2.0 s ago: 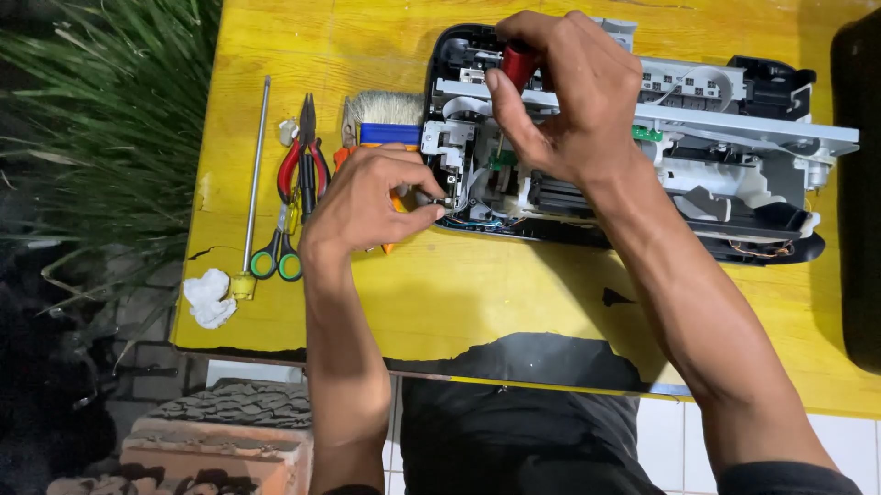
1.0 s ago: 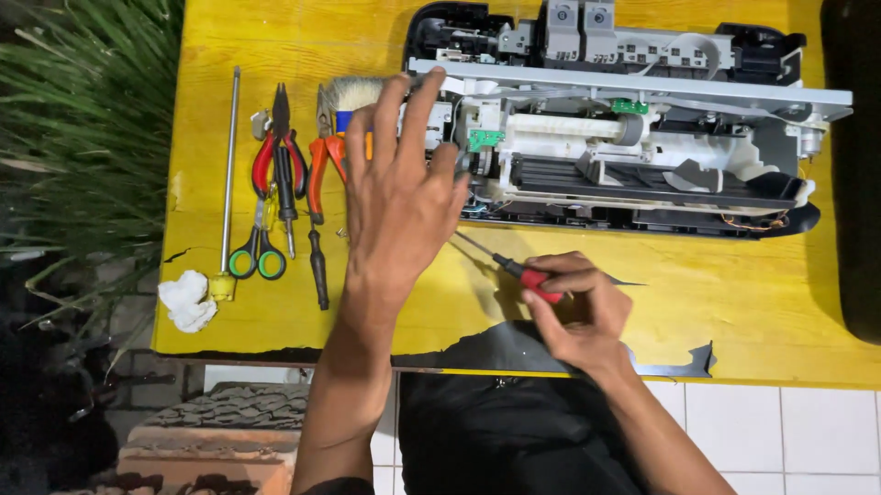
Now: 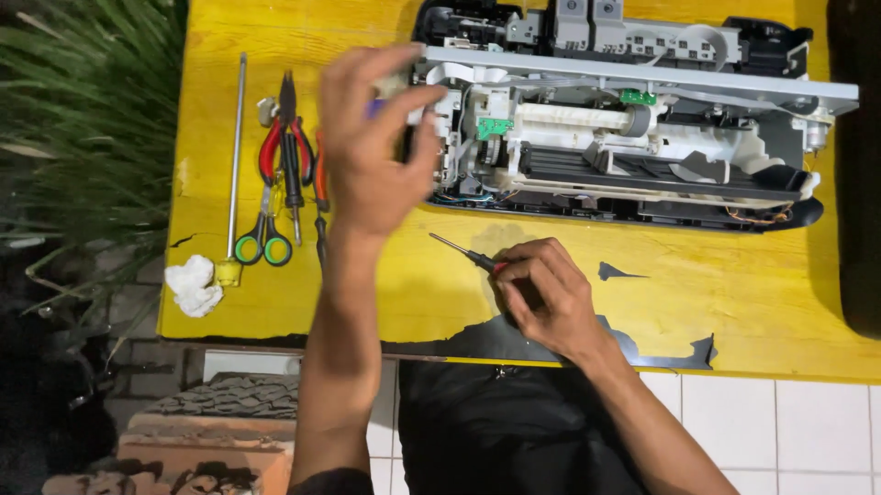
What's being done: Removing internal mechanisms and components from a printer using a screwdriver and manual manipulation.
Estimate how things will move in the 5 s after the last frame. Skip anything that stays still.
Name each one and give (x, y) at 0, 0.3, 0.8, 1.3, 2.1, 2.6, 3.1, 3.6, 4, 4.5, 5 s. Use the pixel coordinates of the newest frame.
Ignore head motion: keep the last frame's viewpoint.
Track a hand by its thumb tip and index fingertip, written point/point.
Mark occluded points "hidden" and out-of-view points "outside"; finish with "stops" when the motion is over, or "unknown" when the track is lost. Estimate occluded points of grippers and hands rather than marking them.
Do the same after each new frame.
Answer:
red-handled screwdriver: (483, 260) (473, 260) (447, 248) stops
short gray cable with white connector: (454, 186) (454, 186) (427, 177) (422, 175) (417, 184) (430, 183) (434, 189) (437, 194) (438, 203) (435, 195) (429, 197)
left hand: (430, 107)/(436, 93) (403, 172)/(402, 164) (417, 173)/(412, 178) (423, 173)/(407, 181) (419, 192)/(399, 197) (422, 186)/(417, 184) (423, 203)/(424, 199) (426, 202)/(437, 197) (425, 213)/(445, 206) (389, 167)/(397, 149) (415, 175)/(432, 171)
right hand: (499, 276)/(502, 278) (489, 275)/(489, 265) (468, 183)/(440, 166) (469, 181)/(437, 162) (470, 181)/(436, 166) (461, 192)/(449, 175) (452, 196)/(446, 181) (452, 196)/(449, 191) (454, 196)/(451, 189) (459, 196)/(454, 190) (452, 193)/(427, 168)

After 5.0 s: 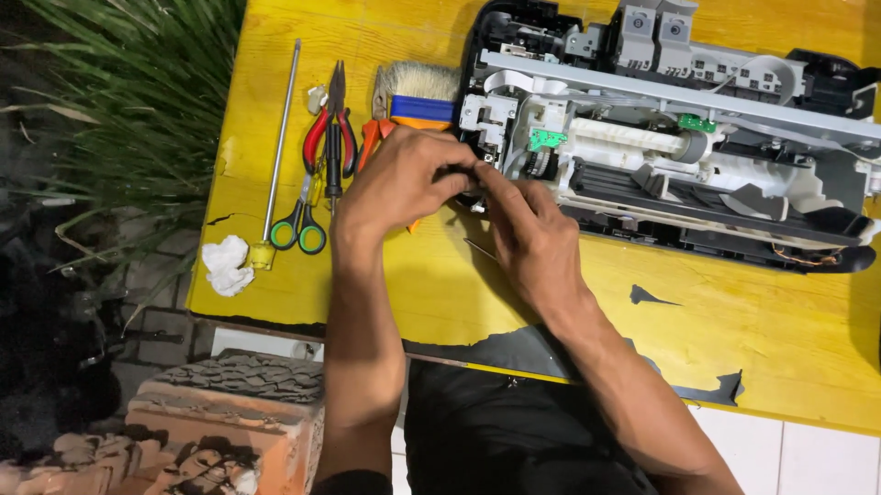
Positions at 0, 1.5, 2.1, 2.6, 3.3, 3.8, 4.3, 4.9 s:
short gray cable with white connector: (479, 203) (480, 199) (481, 199) (486, 199) (490, 193) (489, 202) (488, 214) (512, 212)
left hand: (460, 179)/(479, 176) (461, 205)/(469, 189) (469, 204)/(474, 201) (469, 209)/(477, 204) (493, 215)/(482, 213) (499, 216)/(495, 205) (467, 139)/(499, 147) (540, 116)/(507, 80)
right hand: (497, 200)/(477, 174) (501, 203)/(499, 190) (499, 204)/(502, 183) (500, 205)/(510, 181) (500, 210)/(506, 178) (500, 214)/(497, 186) (518, 205)/(516, 177) (658, 125)/(636, 109)

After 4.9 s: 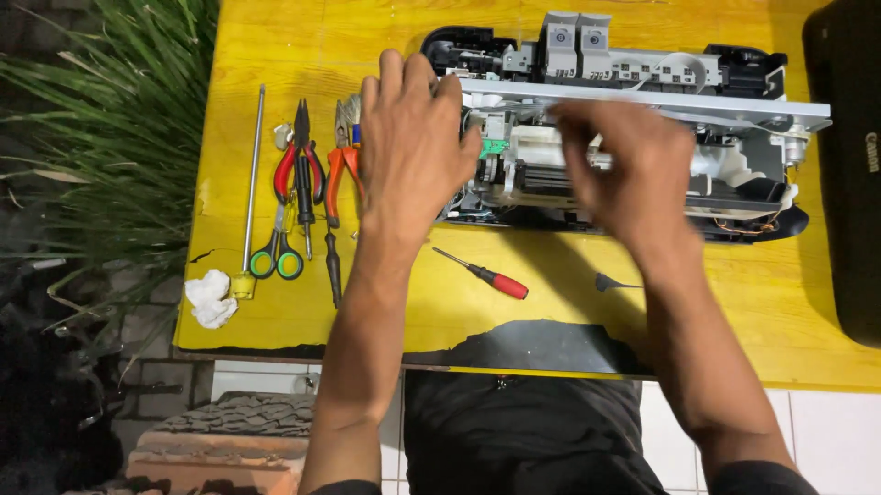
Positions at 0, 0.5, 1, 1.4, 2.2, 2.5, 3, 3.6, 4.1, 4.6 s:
long gray ribbon cable: (695, 121) (695, 121) (695, 121) (608, 108) (628, 103) (633, 122) (660, 105) (727, 26) (692, 27) (648, 44)
left hand: (478, 126)/(444, 98) (464, 138)/(442, 106) (461, 137)/(487, 80) (487, 132)/(508, 92) (546, 115)/(552, 99) (563, 125)/(568, 114) (590, 89)/(595, 77) (574, 95)/(568, 3) (512, 94)/(508, 73) (473, 143)/(476, 123)
right hand: (574, 121)/(551, 109) (558, 109)/(556, 89) (613, 90)/(585, 70) (633, 110)/(627, 82) (695, 122)/(660, 99) (682, 126)/(655, 104) (647, 136)/(654, 106) (753, 68)/(753, 68) (725, 90)/(735, 67) (654, 115)/(687, 78)

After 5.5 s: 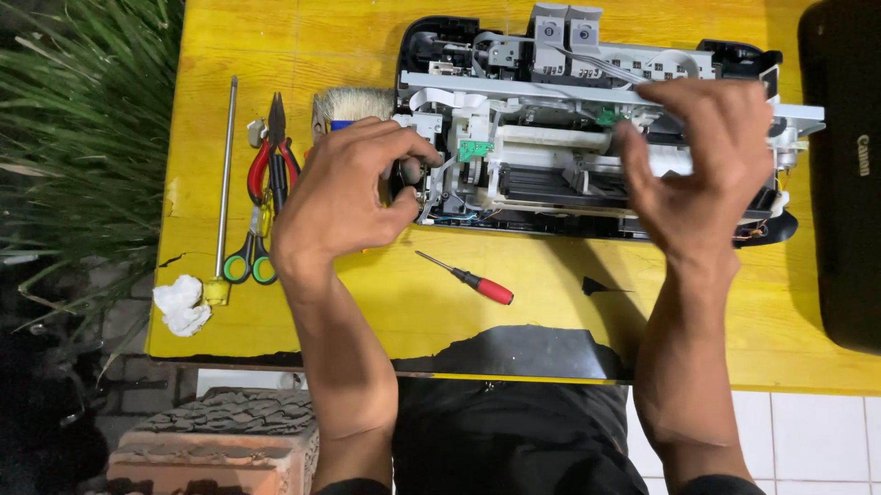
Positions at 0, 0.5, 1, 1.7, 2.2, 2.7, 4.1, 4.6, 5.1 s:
short gray cable with white connector: (435, 186) (434, 198) (437, 199) (442, 165) (444, 167) (448, 166) hidden hidden hidden
left hand: (404, 189)/(437, 161) (391, 180)/(407, 164) (417, 226)/(430, 174) (452, 163)/(452, 143) (459, 172)/(446, 144) (444, 171)/(443, 157) (446, 161)/(443, 150) (443, 162)/(440, 154) (460, 163)/(438, 147)
right hand: (621, 112)/(643, 90) (476, 199)/(486, 183) (476, 184)/(465, 173) (533, 149)/(532, 143) (533, 148)/(532, 143) (537, 150)/(525, 142) (525, 167)/(500, 147) (527, 172)/(491, 148) (530, 164)/(506, 143)

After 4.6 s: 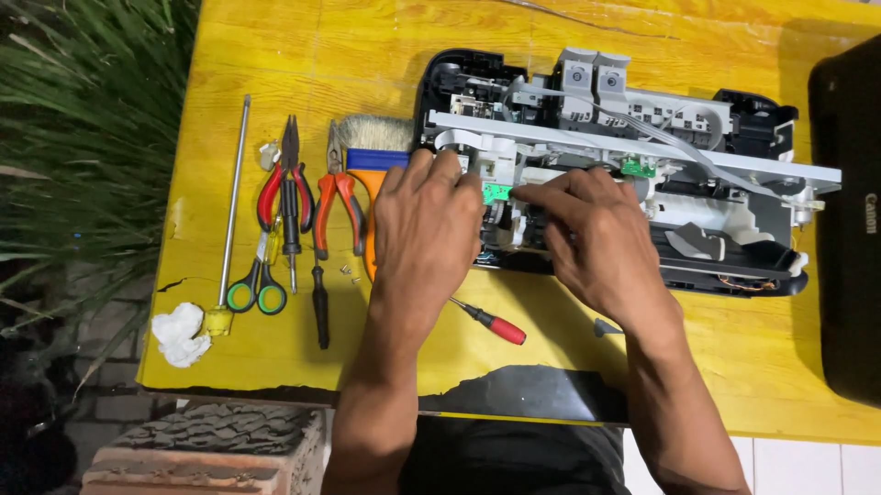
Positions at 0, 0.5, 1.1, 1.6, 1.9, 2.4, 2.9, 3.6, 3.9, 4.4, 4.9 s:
left hand: (468, 206)/(465, 198) (487, 209)/(467, 194) (494, 198)/(476, 204) (487, 210)/(469, 199) (483, 203)/(469, 204) (491, 203)/(469, 190) (478, 204)/(466, 185) (495, 201)/(500, 172) (490, 195)/(497, 179) stops
right hand: (555, 224)/(519, 196) (558, 215)/(535, 192) (564, 219)/(528, 203) (569, 223)/(523, 189) (567, 221)/(518, 188) (561, 219)/(517, 181) (556, 219)/(518, 183) (563, 223)/(525, 185) (559, 214)/(516, 192) (573, 207)/(540, 183) (569, 211)/(522, 194)

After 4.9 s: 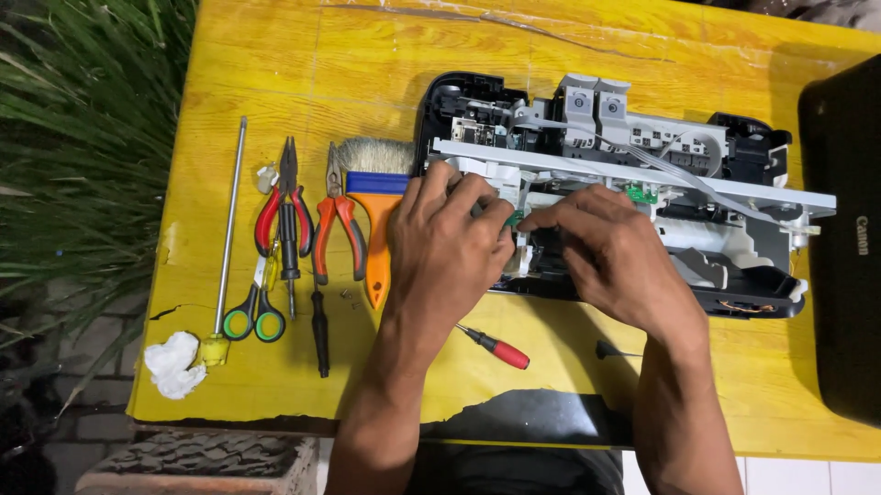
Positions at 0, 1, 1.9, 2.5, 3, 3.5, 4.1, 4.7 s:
small green sensor board: (513, 219) (515, 217) (520, 218) (505, 221) (507, 219) (507, 219) (526, 216) (568, 173)
left hand: (497, 220)/(503, 211) (494, 218)/(493, 207) (496, 215)/(501, 208) (500, 238)/(501, 210) (479, 247)/(477, 233) (484, 252)/(481, 244) (509, 230)/(510, 219) (521, 197)/(528, 181)
right hand: (576, 242)/(529, 225) (577, 237)/(531, 219) (579, 222)/(553, 201) (547, 232)/(526, 214) (575, 202)/(562, 181) (556, 226)/(548, 198) (547, 230)/(532, 206) (575, 188)/(565, 183)

